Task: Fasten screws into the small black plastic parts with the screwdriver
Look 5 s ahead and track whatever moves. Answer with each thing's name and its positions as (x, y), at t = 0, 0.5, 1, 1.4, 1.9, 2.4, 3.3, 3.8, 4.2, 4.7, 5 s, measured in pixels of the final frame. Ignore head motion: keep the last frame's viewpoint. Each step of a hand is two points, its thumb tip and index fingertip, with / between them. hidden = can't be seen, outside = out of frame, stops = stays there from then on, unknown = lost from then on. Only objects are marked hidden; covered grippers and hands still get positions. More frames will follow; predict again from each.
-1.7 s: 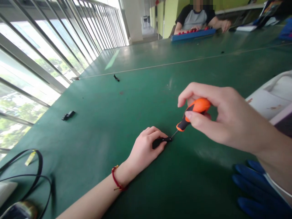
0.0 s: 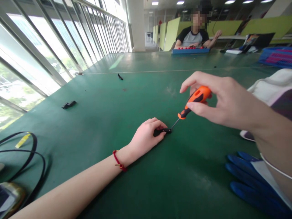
orange and black screwdriver: (190, 106) (193, 109) (197, 112) (191, 110) (189, 108) (187, 105) (189, 109) (194, 112) (192, 110) (192, 110) (195, 112)
right hand: (186, 104)/(184, 98) (190, 100)/(186, 99) (189, 102)/(190, 107) (186, 105)/(185, 101) (181, 105)/(183, 105) (186, 103)/(184, 99) (186, 106)/(186, 99) (188, 98)/(187, 103) (188, 102)/(186, 98) (187, 102)/(188, 103) (186, 105)/(183, 101)

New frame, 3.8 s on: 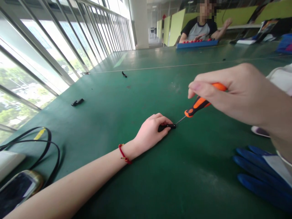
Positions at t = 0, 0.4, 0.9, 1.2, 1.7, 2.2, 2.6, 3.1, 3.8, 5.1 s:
orange and black screwdriver: (199, 104) (197, 102) (198, 102) (200, 104) (190, 102) (185, 100) (177, 119) (176, 116) (178, 116) (178, 113)
small black plastic part: (167, 126) (167, 126) (167, 126) (167, 126) (167, 125) (167, 125) (166, 124) (170, 120) stops
left hand: (168, 128)/(173, 127) (170, 127)/(173, 127) (170, 127)/(173, 127) (170, 127)/(173, 127) (170, 127)/(173, 127) (168, 126)/(170, 122) (168, 126)/(170, 124) (172, 123)/(171, 123) (173, 121)/(173, 121) (170, 120)/(171, 119)
right hand: (193, 88)/(192, 96) (193, 94)/(190, 90) (191, 93)/(193, 95) (190, 96)/(188, 93) (188, 104)/(183, 98) (187, 110)/(180, 105) (176, 126)/(174, 123) (176, 124)/(173, 121) (176, 123)/(174, 120) (176, 123)/(176, 120)

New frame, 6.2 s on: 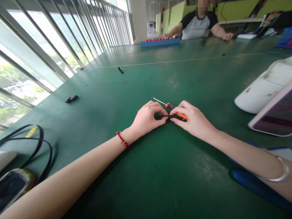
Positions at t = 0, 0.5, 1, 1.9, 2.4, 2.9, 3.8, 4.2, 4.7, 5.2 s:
orange and black screwdriver: (174, 111) (207, 104) (190, 65) (179, 81) (183, 82) (183, 83) (181, 84) (179, 86) (180, 86) (175, 99)
right hand: (172, 119)/(170, 116) (207, 93)/(200, 104) (187, 44)/(196, 54) (171, 73)/(176, 79) (175, 70)/(183, 77) (179, 80)/(177, 78) (174, 83)/(176, 79) (167, 82)/(175, 81) (170, 84)/(175, 83) unknown

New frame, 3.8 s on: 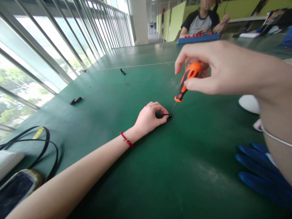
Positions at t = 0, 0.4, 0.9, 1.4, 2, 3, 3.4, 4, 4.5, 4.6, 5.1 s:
orange and black screwdriver: (185, 86) (183, 87) (184, 88) (179, 100) (175, 109) (179, 104) (177, 106) stops
small black plastic part: (167, 116) (166, 116) (166, 115) (167, 116) (167, 115) (167, 119) (109, 97) (82, 109) stops
left hand: (166, 117)/(167, 117) (166, 117)/(167, 117) (166, 117)/(167, 116) (167, 116)/(167, 116) (168, 115)/(169, 114) (166, 123)/(167, 123) (113, 100)/(111, 100) (81, 109)/(76, 109) stops
right hand: (178, 84)/(179, 81) (171, 84)/(179, 82) (174, 86)/(179, 84) unknown

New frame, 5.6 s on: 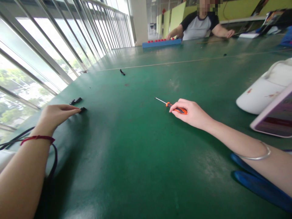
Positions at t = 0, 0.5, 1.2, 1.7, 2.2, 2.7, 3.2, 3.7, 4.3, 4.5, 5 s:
orange and black screwdriver: (174, 108) (175, 103) (203, 118) (202, 120) (201, 124) (201, 122) (201, 114) (201, 125) (200, 117) (202, 125) (202, 120)
small black plastic part: (82, 110) (114, 102) (160, 112) (158, 112) (159, 114) stops
left hand: (82, 111)/(78, 110) (115, 107)/(112, 104) (162, 115)/(165, 113) (163, 114)/(164, 113) (164, 116)/(165, 115) stops
right hand: (174, 113)/(171, 113) (173, 113)/(171, 107) (195, 120)/(195, 118) (195, 123)/(195, 123) (196, 123)/(200, 111) (195, 122)/(196, 116) (196, 123)/(204, 107) (191, 125)/(195, 113) (195, 124)/(204, 110) (194, 126)/(195, 117) (196, 123)/(201, 115)

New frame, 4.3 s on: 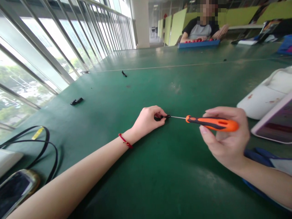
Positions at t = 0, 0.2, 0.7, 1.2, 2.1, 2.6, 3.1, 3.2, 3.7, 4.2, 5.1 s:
orange and black screwdriver: (204, 122) (207, 130) (206, 125) (208, 123) (206, 129) (205, 126) (207, 126) (207, 130) (205, 123) (206, 128) (205, 128)
right hand: (199, 128)/(208, 115) (198, 130)/(199, 121) (200, 127)/(205, 119) (199, 128)/(210, 112) (197, 127)/(202, 120) (199, 128)/(205, 120) (198, 130)/(212, 114) (197, 128)/(201, 120) (200, 127)/(206, 117) (196, 131)/(205, 116) (197, 128)/(200, 121)

